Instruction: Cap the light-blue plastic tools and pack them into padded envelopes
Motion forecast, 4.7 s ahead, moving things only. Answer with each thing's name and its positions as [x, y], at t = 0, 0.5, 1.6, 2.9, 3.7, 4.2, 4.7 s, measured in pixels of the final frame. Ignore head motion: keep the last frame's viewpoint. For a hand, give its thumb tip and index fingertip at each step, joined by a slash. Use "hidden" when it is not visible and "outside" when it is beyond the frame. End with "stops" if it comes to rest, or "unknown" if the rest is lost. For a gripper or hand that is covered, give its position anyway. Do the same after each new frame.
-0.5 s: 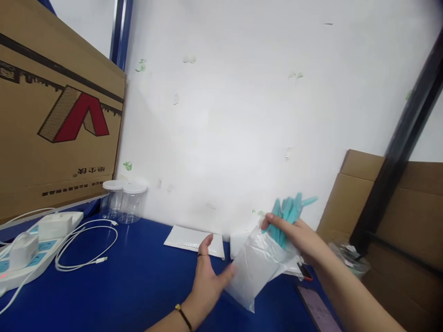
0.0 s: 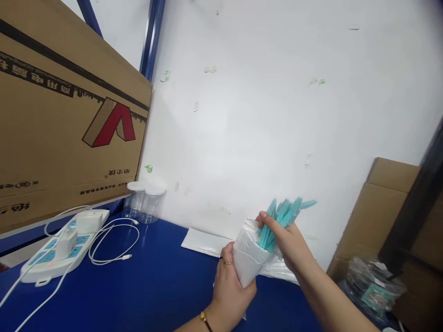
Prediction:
white padded envelope: [248, 260] [245, 259] [252, 248] [270, 244] [220, 226] [215, 223] [215, 223]
white padded envelope: [206, 243] [206, 243] [206, 243] [217, 295] [217, 310] [216, 310] [233, 290]
stack of white padded envelopes: [277, 267] [277, 267] [277, 267] hidden [224, 244] [220, 244] [228, 239]
left hand: [245, 277]/[233, 243] [247, 272]/[231, 240] [237, 260]/[234, 253] [228, 275]/[223, 274] [200, 235]/[195, 231] [197, 236]/[187, 227] [233, 276]/[235, 247]
right hand: [261, 213]/[260, 227] [247, 227]/[249, 228] [282, 222]/[280, 229] unknown

